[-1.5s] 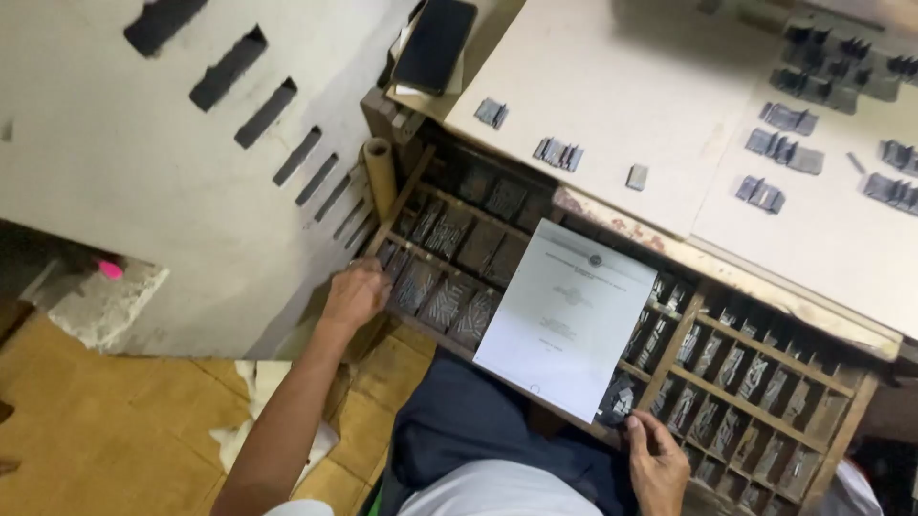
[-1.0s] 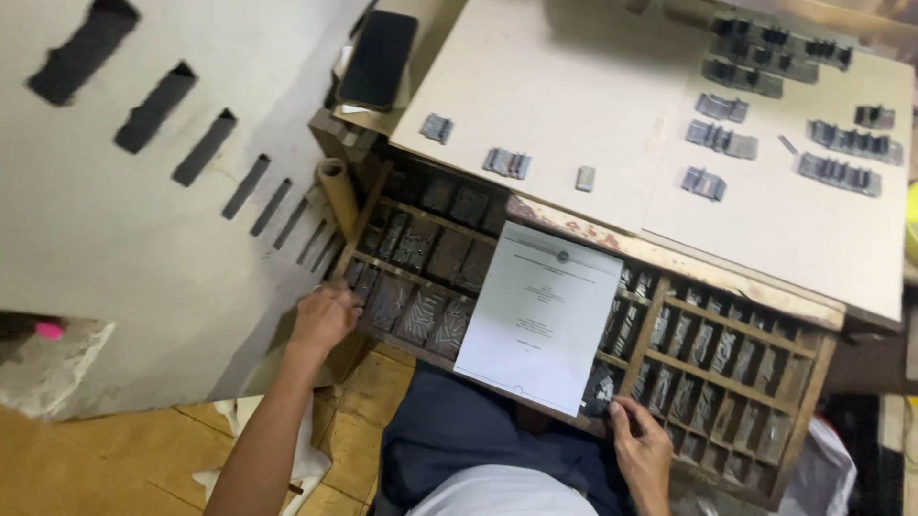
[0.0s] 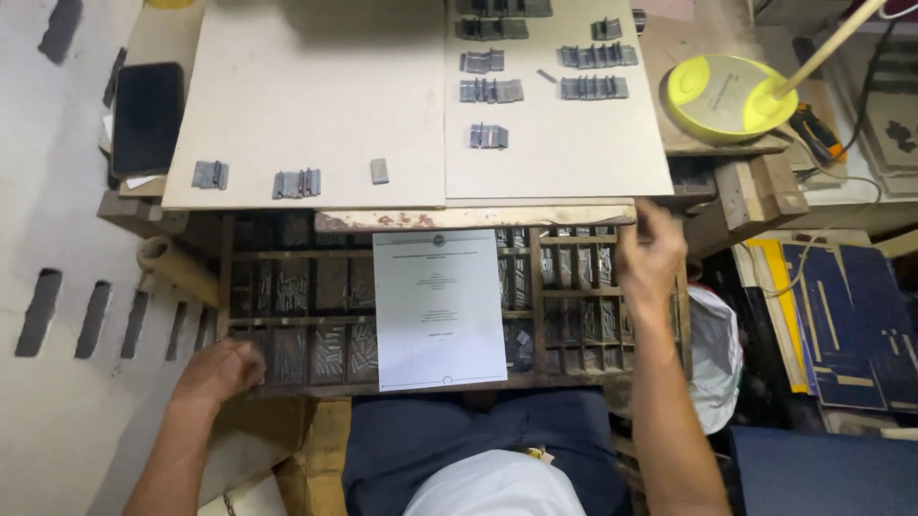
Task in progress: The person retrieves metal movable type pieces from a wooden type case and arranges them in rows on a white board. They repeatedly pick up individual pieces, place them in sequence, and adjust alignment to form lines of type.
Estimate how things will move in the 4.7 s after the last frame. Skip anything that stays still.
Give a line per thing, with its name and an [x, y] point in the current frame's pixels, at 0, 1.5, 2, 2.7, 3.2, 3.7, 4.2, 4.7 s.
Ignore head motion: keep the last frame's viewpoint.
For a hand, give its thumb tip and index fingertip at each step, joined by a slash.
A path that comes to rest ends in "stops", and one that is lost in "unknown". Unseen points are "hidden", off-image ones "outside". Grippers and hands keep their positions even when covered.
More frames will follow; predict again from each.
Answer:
small metal type piece: hidden [499, 315] [472, 330] [466, 320] [470, 323] [469, 326] [424, 314] [356, 189]
left hand: [260, 371]/[257, 376] [427, 317]/[435, 311] [451, 325]/[459, 314] [449, 320]/[457, 307] [462, 327]/[454, 300] [464, 329]/[450, 313] [413, 324]/[405, 305] [326, 224]/[345, 212]
right hand: [629, 215]/[632, 205] [510, 313]/[523, 287] [474, 327]/[477, 316] [470, 323]/[470, 308] [484, 315]/[497, 289] [487, 328]/[504, 300] [436, 329]/[435, 309] [372, 203]/[365, 199]

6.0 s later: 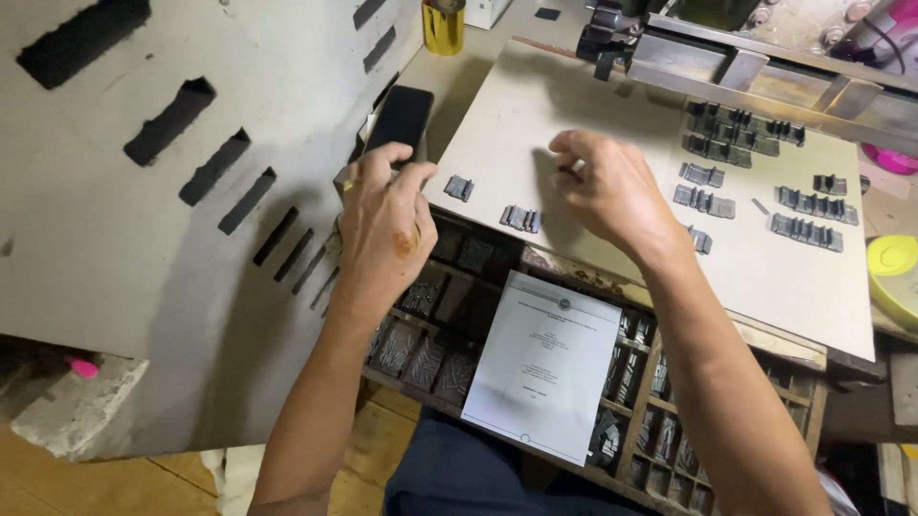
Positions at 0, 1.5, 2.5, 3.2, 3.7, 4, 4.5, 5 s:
white board with three type groups: [562, 151] [562, 151] [562, 151] [562, 151] [562, 151] [562, 151] [568, 149] [538, 157]
narrow group of metal type: [568, 166] [442, 186] [455, 185] stops
medium group of metal type: [459, 188] [459, 188] [459, 188] [482, 196] stops
wide group of metal type: [521, 219] [521, 219] [538, 217] hidden hidden hidden [539, 215] [539, 215]
left hand: [402, 195]/[428, 179] [400, 207]/[433, 187] [437, 209]/[464, 195] [426, 210]/[456, 191] [410, 196]/[430, 184] [408, 199]/[434, 183] [433, 138]/[446, 139] [411, 167]/[414, 154]
right hand: [559, 184]/[555, 155] [519, 182]/[506, 152] [512, 218]/[522, 189] [477, 217]/[472, 183] [441, 205]/[443, 161] [451, 204]/[447, 162] [661, 206]/[639, 195] [628, 229]/[606, 227]

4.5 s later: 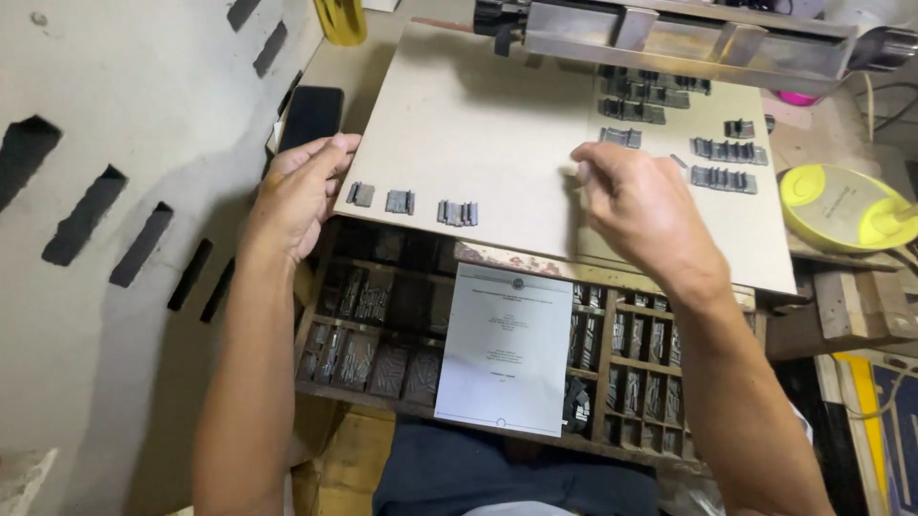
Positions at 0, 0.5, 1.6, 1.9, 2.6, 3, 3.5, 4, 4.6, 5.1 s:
white board with three type groups: [480, 132] [449, 146] [477, 127] [476, 128] [476, 126] [471, 126] [477, 124] [482, 125] [479, 133] [479, 133]
left hand: [338, 140]/[355, 138] [317, 177]/[321, 160] [358, 146]/[363, 127] [357, 147]/[361, 128] [350, 139]/[360, 135] [345, 153]/[346, 136] [352, 156]/[355, 140] [351, 151]/[358, 137] [398, 229]/[406, 220] [441, 261]/[446, 215]
right hand: [580, 178]/[558, 169] [550, 208]/[530, 208] [557, 255]/[563, 227] [554, 259]/[562, 225] [603, 271]/[593, 257] [561, 257]/[552, 251] [585, 260]/[574, 256] [765, 225]/[753, 209] [619, 267]/[617, 239] [465, 231]/[452, 182]

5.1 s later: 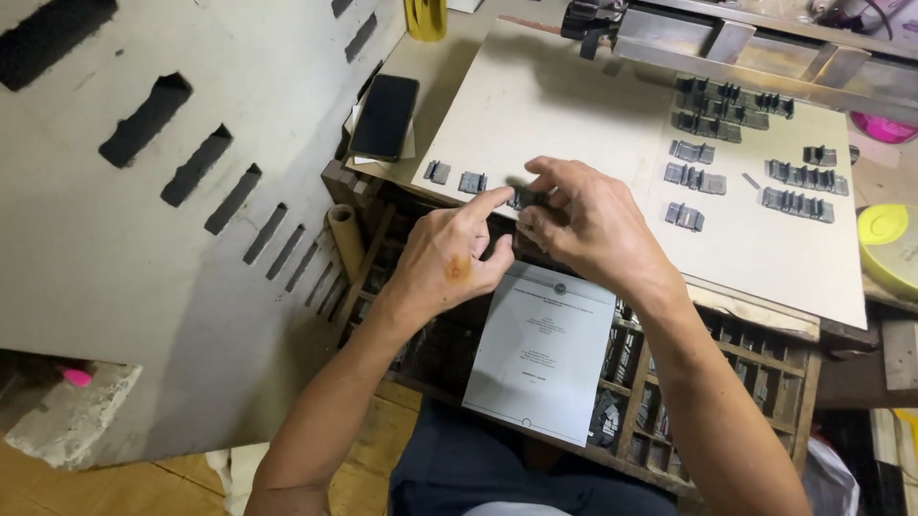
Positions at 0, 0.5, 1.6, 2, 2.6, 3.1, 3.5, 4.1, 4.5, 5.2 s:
left hand: [504, 246]/[515, 203] [499, 247]/[519, 198] [469, 235]/[472, 183] [465, 234]/[471, 185] [425, 221]/[431, 176] [425, 215]/[426, 173] [403, 203]/[432, 166] [389, 224]/[390, 218] [421, 333]/[410, 351] [432, 340]/[425, 353]
right hand: [532, 219]/[526, 171] [522, 213]/[521, 191] [514, 208]/[503, 207] [493, 202]/[486, 179] [481, 194]/[460, 184] [481, 199]/[459, 184] [481, 200]/[463, 187] [607, 330]/[599, 304] [678, 421]/[674, 417] [666, 423]/[662, 424]

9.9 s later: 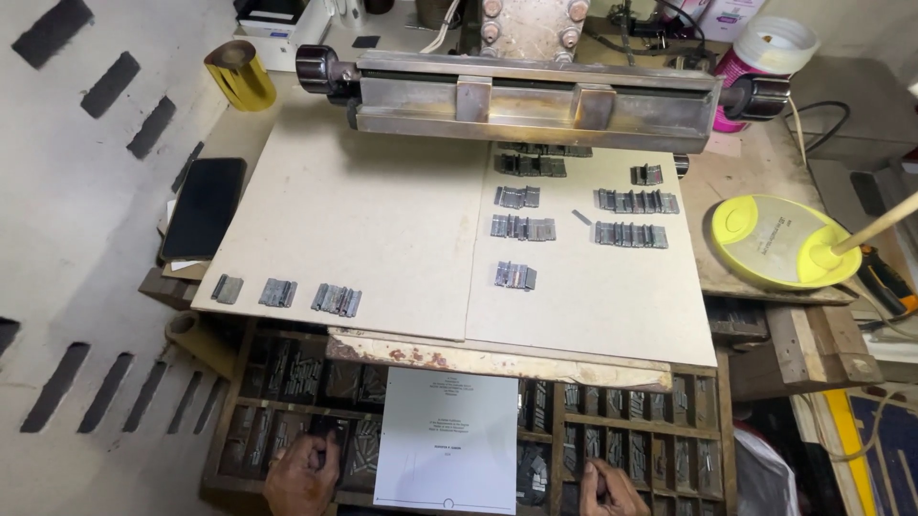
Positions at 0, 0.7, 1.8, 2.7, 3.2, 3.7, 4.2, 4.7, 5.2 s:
white board with many type rows: [588, 229] [588, 229] [588, 229] [580, 241] [598, 288] stops
right hand: [591, 464]/[589, 463] [592, 463]/[588, 464] [613, 431]/[611, 415] [676, 329]/[676, 267] [712, 406]/[715, 331] [712, 414]/[717, 347] stops

